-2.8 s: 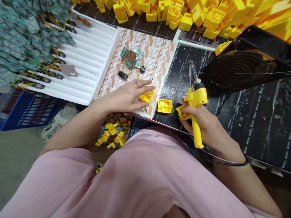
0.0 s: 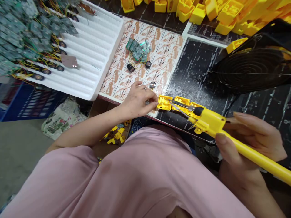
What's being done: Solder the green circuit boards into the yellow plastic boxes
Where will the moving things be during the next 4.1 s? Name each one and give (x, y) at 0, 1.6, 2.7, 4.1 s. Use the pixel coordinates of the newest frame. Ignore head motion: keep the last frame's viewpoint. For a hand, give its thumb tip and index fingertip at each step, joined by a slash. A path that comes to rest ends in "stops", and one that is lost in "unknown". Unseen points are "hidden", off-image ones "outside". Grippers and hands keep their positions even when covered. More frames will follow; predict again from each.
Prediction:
yellow soldering gun: (218, 131) (215, 122) (196, 124) (222, 108)
left hand: (156, 103)/(155, 105) (146, 93)/(144, 94) (157, 98)/(156, 99) (132, 10)/(129, 12)
right hand: (205, 133)/(226, 116) (204, 124)/(231, 107) (188, 127)/(200, 131) (199, 116)/(199, 109)

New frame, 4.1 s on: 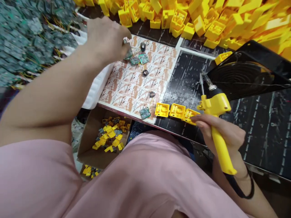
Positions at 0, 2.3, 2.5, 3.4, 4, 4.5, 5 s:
yellow soldering gun: (215, 114) hidden (227, 132) (202, 136) (215, 132) (219, 131) (206, 133)
left hand: (129, 27)/(126, 28) (162, 102)/(160, 105) (161, 102)/(160, 104) (162, 107)/(158, 110) (162, 107)/(157, 109) (160, 104)/(156, 107) (164, 101)/(160, 103)

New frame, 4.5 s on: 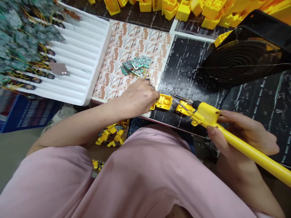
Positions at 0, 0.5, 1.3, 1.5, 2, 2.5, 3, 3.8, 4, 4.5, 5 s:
yellow soldering gun: (214, 122) (200, 124) (228, 118) (222, 107) (204, 73) (170, 68) (159, 82) (159, 54) (175, 45) (195, 30) (207, 37)
yellow plastic box: (185, 107) (185, 107) (185, 107) (185, 107) (178, 87) (165, 88) (166, 89) (169, 91) stops
green circuit board with buzzer: hidden hidden hidden hidden (142, 61) (142, 61) (142, 61) (152, 66) (165, 62) (173, 52) (182, 58)
left hand: (154, 98)/(151, 101) (158, 94)/(155, 97) (158, 95)/(155, 97) (158, 96)/(156, 97) (129, 65)/(135, 62) (136, 79)/(142, 77) (123, 58)/(123, 62) (131, 80)/(135, 62) (128, 70)/(132, 58) (141, 62)/(147, 57) (153, 58)/(158, 50)
right hand: (201, 123)/(224, 109) (193, 127)/(204, 122) (203, 129)/(228, 106) (198, 118)/(198, 107) (176, 97)/(184, 78) (150, 90)/(157, 74) (152, 91)/(147, 82) (155, 71)/(149, 56) (166, 69)/(165, 50) (169, 61)/(177, 40) (175, 68)/(183, 49)

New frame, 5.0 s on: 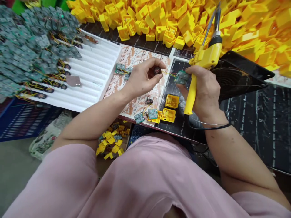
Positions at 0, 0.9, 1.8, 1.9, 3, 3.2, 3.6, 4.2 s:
yellow soldering gun: (201, 65) (196, 86) (215, 118) (218, 123) (212, 119) (213, 118) (211, 118) (199, 121)
green circuit board with buzzer: (183, 78) (147, 95) hidden hidden hidden hidden hidden hidden
left hand: (159, 76)/(164, 71) (161, 84)/(164, 87) (162, 103)/(161, 103) (162, 103)/(161, 103) (162, 103)/(160, 104) (163, 101)/(161, 103) (165, 97)/(163, 98) (166, 97)/(162, 100)
right hand: (178, 85)/(183, 71) (176, 102)/(180, 89) unknown

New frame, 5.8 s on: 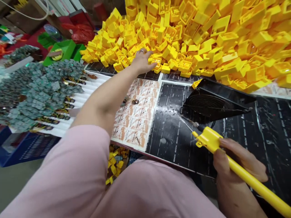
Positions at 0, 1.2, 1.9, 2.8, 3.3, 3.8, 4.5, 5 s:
yellow soldering gun: (216, 147) hidden (175, 133) (172, 133) (186, 135) (171, 129) (178, 132) (187, 141)
yellow plastic box: hidden (142, 128) (152, 132) (160, 138) (166, 137) (164, 137) (165, 136) (166, 136)
yellow plastic box: hidden (157, 110) (157, 110) (153, 113) (154, 133) stops
yellow plastic box: hidden (164, 119) (165, 142) (173, 143) (178, 143) (176, 143) (174, 143) (177, 143)
left hand: (155, 65)/(153, 55) (141, 127)/(141, 113) (147, 133)/(148, 118) (151, 117)/(156, 107) (124, 101)/(125, 91) unknown

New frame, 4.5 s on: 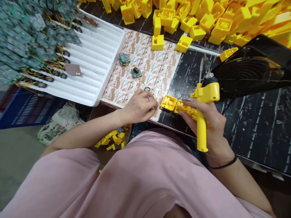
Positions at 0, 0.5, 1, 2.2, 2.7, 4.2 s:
yellow soldering gun: (204, 101) (215, 110) (235, 126) (216, 122) (216, 121) (202, 125)
left hand: (155, 107)/(155, 109) (158, 106)/(156, 108) (162, 97)/(161, 99) (165, 97)/(162, 98) (166, 99)/(166, 99) (162, 102)/(158, 103)
right hand: (181, 113)/(185, 104) (189, 115)/(195, 114) (225, 124)/(236, 110) (207, 123)/(222, 116) (208, 123)/(232, 110) (202, 132)/(210, 131)

